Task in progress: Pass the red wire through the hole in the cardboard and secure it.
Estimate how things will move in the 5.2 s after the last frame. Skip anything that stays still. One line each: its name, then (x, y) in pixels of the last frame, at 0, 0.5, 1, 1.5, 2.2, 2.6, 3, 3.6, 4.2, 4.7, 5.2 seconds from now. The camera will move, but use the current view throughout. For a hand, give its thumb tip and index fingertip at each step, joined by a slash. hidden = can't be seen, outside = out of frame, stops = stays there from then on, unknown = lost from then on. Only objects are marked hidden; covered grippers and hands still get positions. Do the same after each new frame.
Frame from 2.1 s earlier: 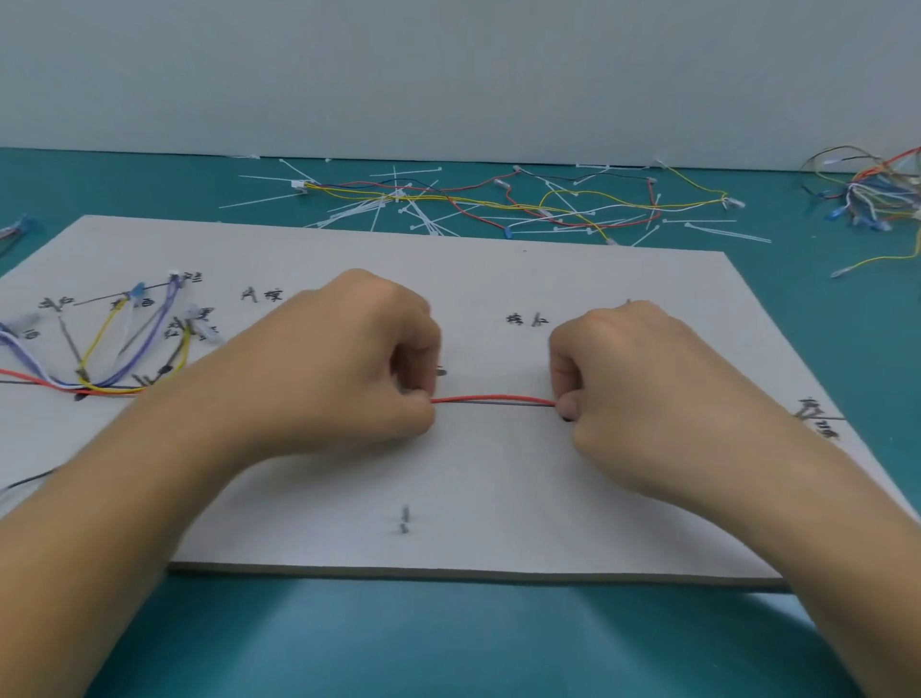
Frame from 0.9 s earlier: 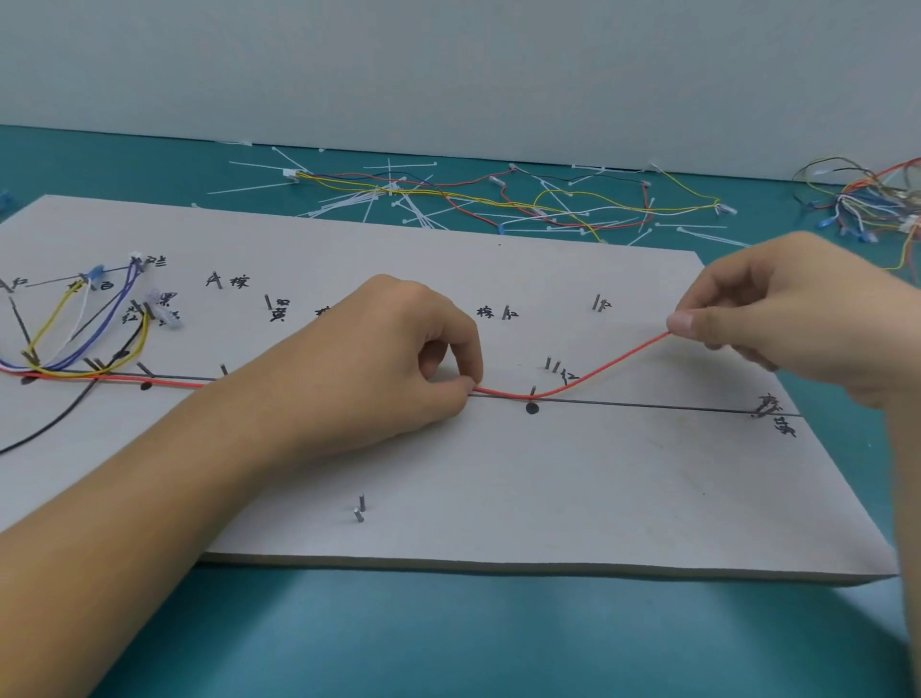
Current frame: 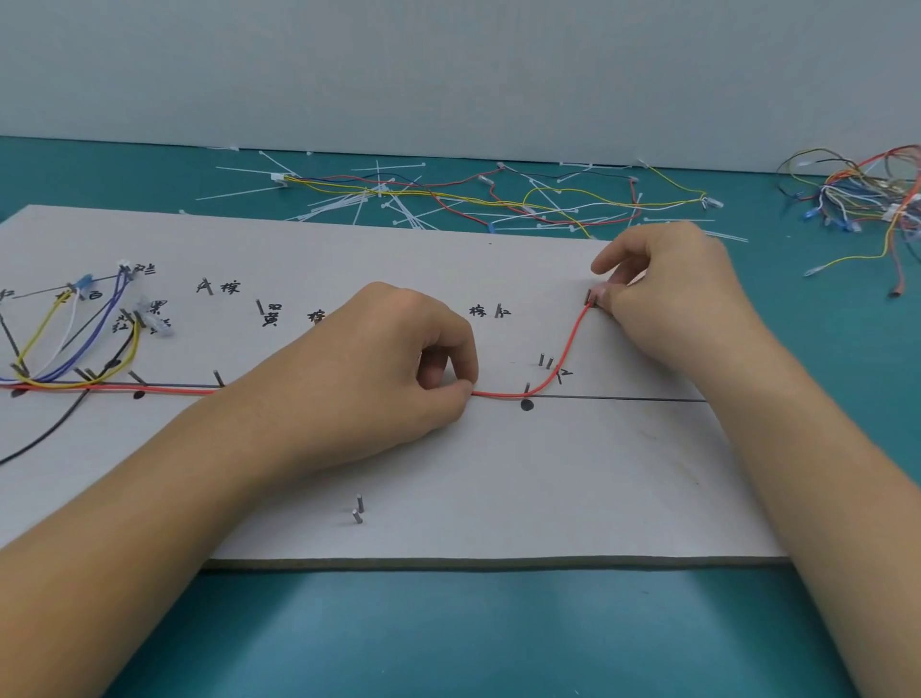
red wire with blue and red terminals: (209, 391) (194, 397) (305, 408) (317, 408) (395, 407) (391, 391) (392, 390) (487, 418) stops
left hand: (459, 383)/(469, 393) (477, 384)/(472, 392) (373, 319)/(382, 328) (392, 367)/(390, 364) (370, 311)/(362, 323) (337, 361)/(345, 361) (335, 370)/(351, 371) (453, 370)/(436, 383) (367, 342)/(356, 331) (357, 333)/(345, 333) (368, 334)/(357, 337)
right hand: (594, 284)/(590, 276) (617, 285)/(588, 267) (546, 346)/(534, 345) (539, 352)/(549, 364) (572, 329)/(575, 335) (489, 381)/(482, 393) (493, 376)/(480, 389) (590, 374)/(577, 379) (595, 365)/(580, 368) (590, 379)/(611, 384) (601, 383)/(587, 377)

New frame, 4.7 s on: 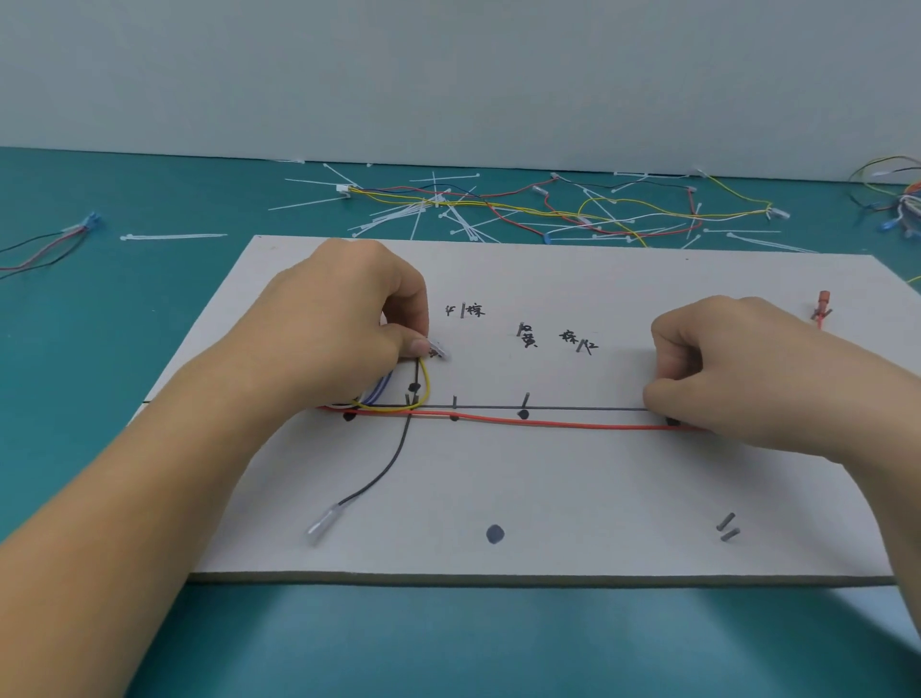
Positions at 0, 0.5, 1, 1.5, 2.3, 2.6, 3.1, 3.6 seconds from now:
left hand: (424, 339)/(414, 340) (433, 341)/(425, 343) (413, 331)/(433, 327) (426, 336)/(434, 330) (425, 334)/(432, 320) (425, 336)/(434, 322) (438, 334)/(448, 327) (427, 311)/(445, 301)
right hand: (655, 393)/(678, 399) (667, 397)/(654, 391) (634, 418)/(627, 375) (686, 412)/(666, 401) (675, 415)/(660, 400) (680, 422)/(663, 404) (705, 415)/(675, 398) (648, 387)/(641, 378)

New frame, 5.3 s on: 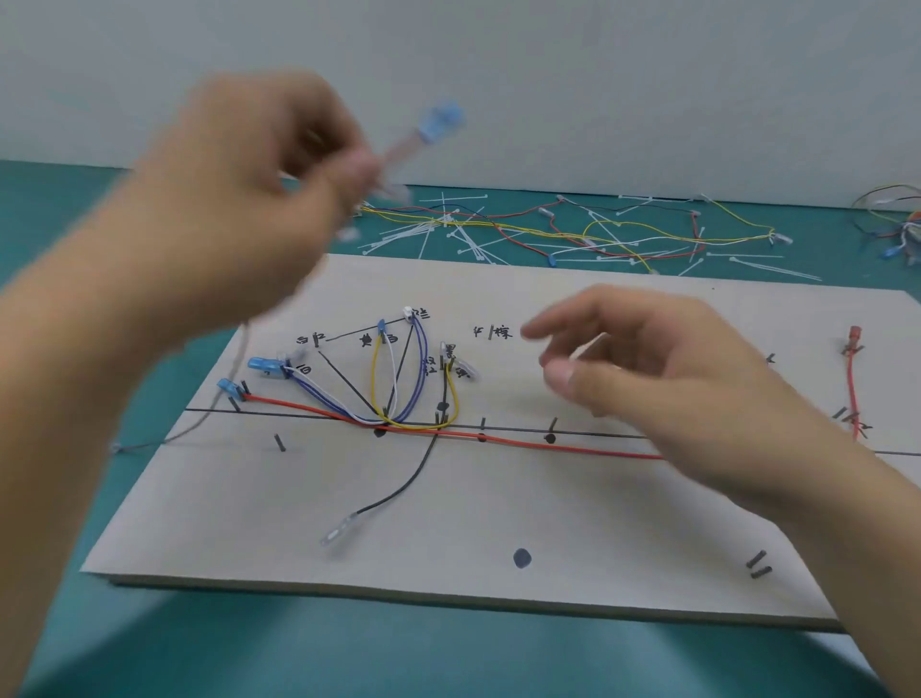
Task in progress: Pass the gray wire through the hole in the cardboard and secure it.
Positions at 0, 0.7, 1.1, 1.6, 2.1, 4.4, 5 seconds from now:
joined red and gray wires with blue connector: (353, 202) (430, 349) (432, 305) (439, 250) (465, 291) hidden hidden
left hand: (335, 192)/(342, 220) (481, 337)/(472, 357) (442, 346)/(432, 357) (425, 265)/(401, 263) (429, 314)/(410, 308) unknown
right hand: (549, 370)/(532, 345) (562, 329)/(550, 319) (609, 278)/(600, 269) (662, 235)/(662, 227) (654, 236)/(648, 224) unknown

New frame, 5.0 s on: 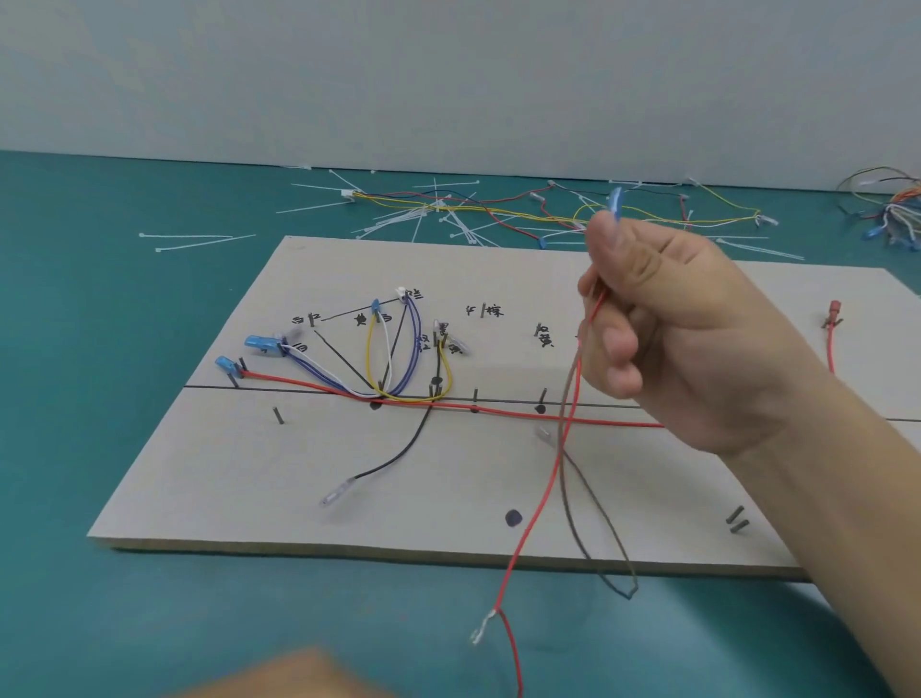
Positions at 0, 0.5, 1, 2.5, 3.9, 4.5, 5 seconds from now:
joined red and gray wires with blue connector: hidden hidden (605, 474) (554, 466) (542, 473) stops

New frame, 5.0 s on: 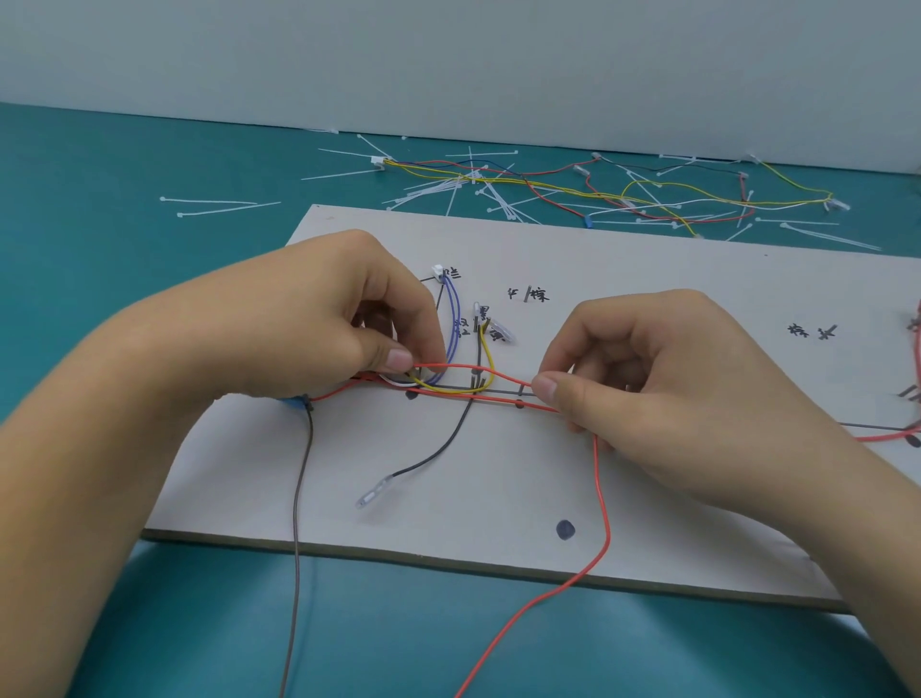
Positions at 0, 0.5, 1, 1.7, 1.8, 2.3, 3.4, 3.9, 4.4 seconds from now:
joined red and gray wires with blue connector: (600, 486) (599, 488) (581, 462) (565, 424) (552, 415) (486, 399) (435, 395) (459, 411) (478, 416)
left hand: (411, 354)/(448, 358) (407, 365)/(461, 367) (478, 386)/(467, 392) (469, 380)/(476, 376) (470, 381)/(479, 370) (473, 391)/(466, 329) (437, 344)/(461, 345) (452, 378)/(466, 373) (456, 391)/(472, 383)
right hand: (543, 383)/(557, 394) (537, 392)/(553, 401) (541, 362)/(568, 386) (564, 333)/(561, 333) (558, 325)/(561, 332) (512, 297)/(513, 301) (498, 290)/(493, 303) (491, 275)/(486, 296) (493, 277)/(488, 292)

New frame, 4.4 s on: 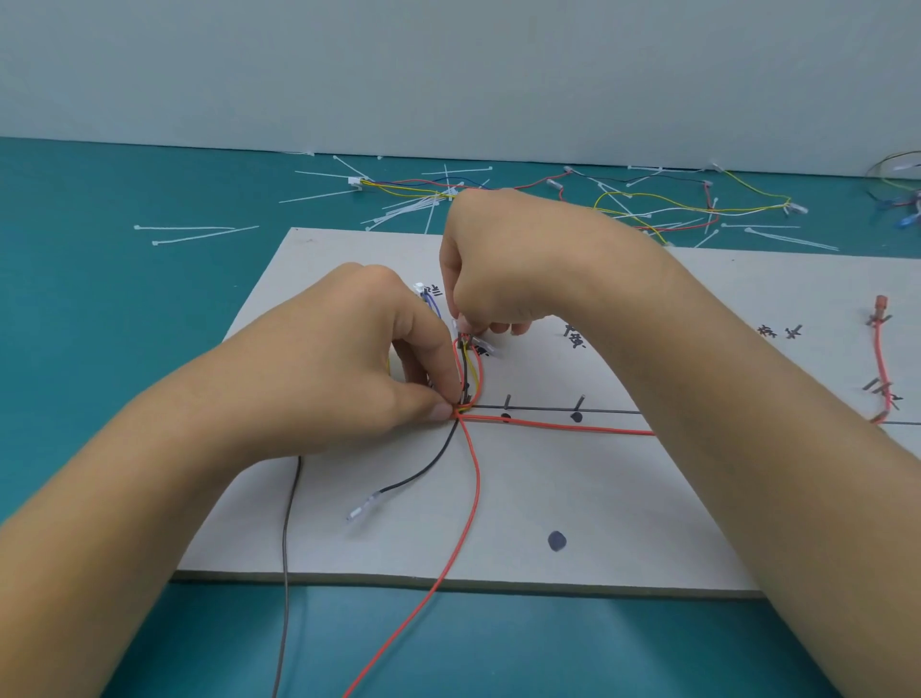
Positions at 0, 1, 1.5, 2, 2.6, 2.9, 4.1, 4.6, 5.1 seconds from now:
joined red and gray wires with blue connector: (466, 432) (494, 423) (493, 419) (496, 419) (502, 414) (517, 416) (562, 409) (571, 409) (575, 409)
left hand: (444, 409)/(459, 400) (464, 407)/(462, 386) (466, 405)/(461, 382) (468, 407)/(458, 383) (464, 410)/(456, 385) (465, 409)/(457, 384) (500, 407)/(503, 406) (502, 407)/(523, 418) (500, 408)/(520, 421)
right hand: (474, 294)/(470, 309) (451, 465)/(526, 433) (481, 452)/(516, 425) (488, 421)/(522, 400) (540, 415)/(530, 413) (586, 410)/(567, 418) (669, 405)/(685, 417) (694, 403)/(698, 407) (675, 388)/(701, 398)

